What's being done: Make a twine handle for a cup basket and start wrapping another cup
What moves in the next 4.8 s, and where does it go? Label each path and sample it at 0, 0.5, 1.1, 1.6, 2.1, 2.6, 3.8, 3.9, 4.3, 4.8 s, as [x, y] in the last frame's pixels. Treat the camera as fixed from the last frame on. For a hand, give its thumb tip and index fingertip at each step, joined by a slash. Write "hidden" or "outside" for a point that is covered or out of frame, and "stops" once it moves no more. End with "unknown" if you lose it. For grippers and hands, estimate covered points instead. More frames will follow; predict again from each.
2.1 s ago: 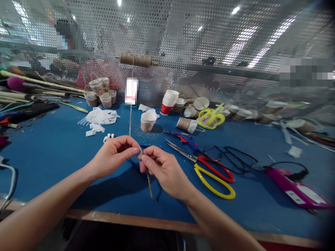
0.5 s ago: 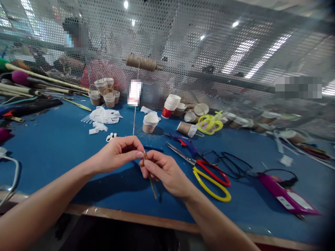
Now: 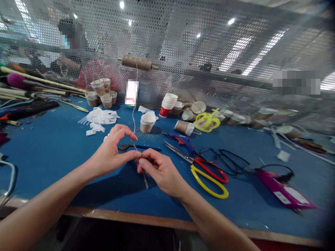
twine-wrapped handle strip: [143, 169] [140, 169] [140, 169] [130, 166] [127, 167] [136, 165] [147, 162] [148, 162] [148, 162] [140, 166]
large scissors with red and yellow handles: [195, 164] [195, 164] [195, 164] [195, 164] [193, 168] [195, 160] [163, 168] [163, 168] [163, 168] [170, 164]
left hand: [139, 151]/[137, 141] [139, 150]/[138, 152] [141, 153]/[139, 152] [131, 140]/[126, 143] [133, 142]/[128, 145] [136, 137]/[131, 140] [142, 141]/[137, 143] [143, 141]/[137, 143] [142, 141]/[138, 143] [141, 140]/[137, 142]
right hand: [140, 158]/[140, 165] [137, 156]/[135, 161] [138, 156]/[135, 162] [193, 167]/[188, 161] [201, 180]/[194, 160] [194, 170]/[182, 154] [151, 177]/[151, 162] [152, 176]/[151, 163] [151, 174]/[152, 164] [158, 167]/[160, 159]

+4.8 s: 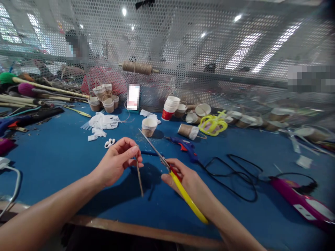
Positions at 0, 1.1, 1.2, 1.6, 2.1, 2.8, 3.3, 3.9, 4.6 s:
twine-wrapped handle strip: [139, 174] [136, 168] [135, 168] [134, 171] [135, 169] [135, 169] [136, 169] [136, 168] [135, 163]
large scissors with red and yellow handles: [171, 172] [184, 183] stops
left hand: [139, 146]/[136, 149] [151, 163]/[145, 163] [149, 162]/[145, 164] [149, 160]/[144, 161] [147, 161]/[145, 161] [145, 162]/[145, 164] [147, 165]/[146, 163] [148, 165]/[146, 163] [143, 160]/[141, 158]
right hand: [159, 174]/[161, 165] [155, 164]/[151, 168] [156, 162]/[153, 167] [155, 164]/[152, 168] [151, 162]/[151, 161] [147, 164]/[148, 169] [149, 165]/[147, 168] [149, 165]/[150, 169] [188, 152]/[197, 157]

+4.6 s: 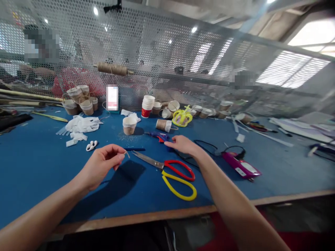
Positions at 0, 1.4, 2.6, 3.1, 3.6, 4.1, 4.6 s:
twine-wrapped handle strip: [118, 159] [110, 145] stops
blue hot glue gun: [163, 138] [154, 141] [153, 147] stops
left hand: [125, 154]/[124, 153] [118, 139]/[117, 139] stops
right hand: [165, 143]/[173, 146] [146, 150]/[143, 151] [145, 153]/[145, 152] stops

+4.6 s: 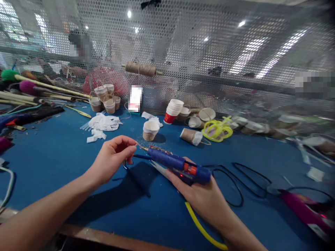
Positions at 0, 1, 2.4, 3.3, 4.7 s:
twine-wrapped handle strip: [127, 151] [126, 150] [135, 154] [142, 167] [143, 170]
blue hot glue gun: [180, 165] [178, 165] [191, 152] [193, 158] [193, 158]
left hand: [136, 147]/[135, 146] [135, 144]/[134, 144] [146, 152]/[144, 151] [151, 165]/[149, 163] [151, 168]/[150, 167]
right hand: [167, 170]/[167, 167] [166, 169]/[167, 166] [190, 153]/[201, 163] [161, 162]/[150, 165] [159, 166]/[151, 168]

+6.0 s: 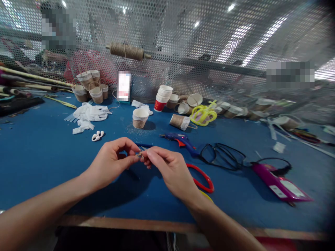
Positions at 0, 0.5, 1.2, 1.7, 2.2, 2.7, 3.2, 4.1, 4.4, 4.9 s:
twine-wrapped handle strip: [131, 156] [129, 156] [116, 151] [115, 153] [127, 157] [130, 158] [131, 159] [130, 154] stops
left hand: [140, 156]/[138, 154] [139, 158]/[136, 153] [132, 148]/[137, 149] [133, 146]/[141, 148] [140, 155]/[141, 161] [141, 151]/[140, 157] [143, 154]/[139, 159] [139, 152]/[138, 156] [143, 153]/[138, 166] [139, 151]/[139, 157]
right hand: [147, 151]/[141, 161] [146, 150]/[138, 159] [143, 148]/[138, 155] [138, 148]/[139, 150] [144, 147]/[144, 146] [144, 147]/[143, 144] [145, 146]/[144, 145] [145, 147]/[142, 149] [146, 148]/[144, 150] [145, 148]/[142, 147]

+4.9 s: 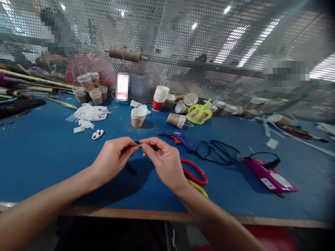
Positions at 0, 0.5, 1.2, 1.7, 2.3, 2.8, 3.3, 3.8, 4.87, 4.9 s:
right hand: [142, 144]/[140, 144] [141, 145]/[139, 139] [141, 145]/[140, 143] [140, 148]/[139, 135] [143, 145]/[142, 146] [141, 145]/[138, 144] [150, 136]/[142, 147] [141, 142]/[141, 148] stops

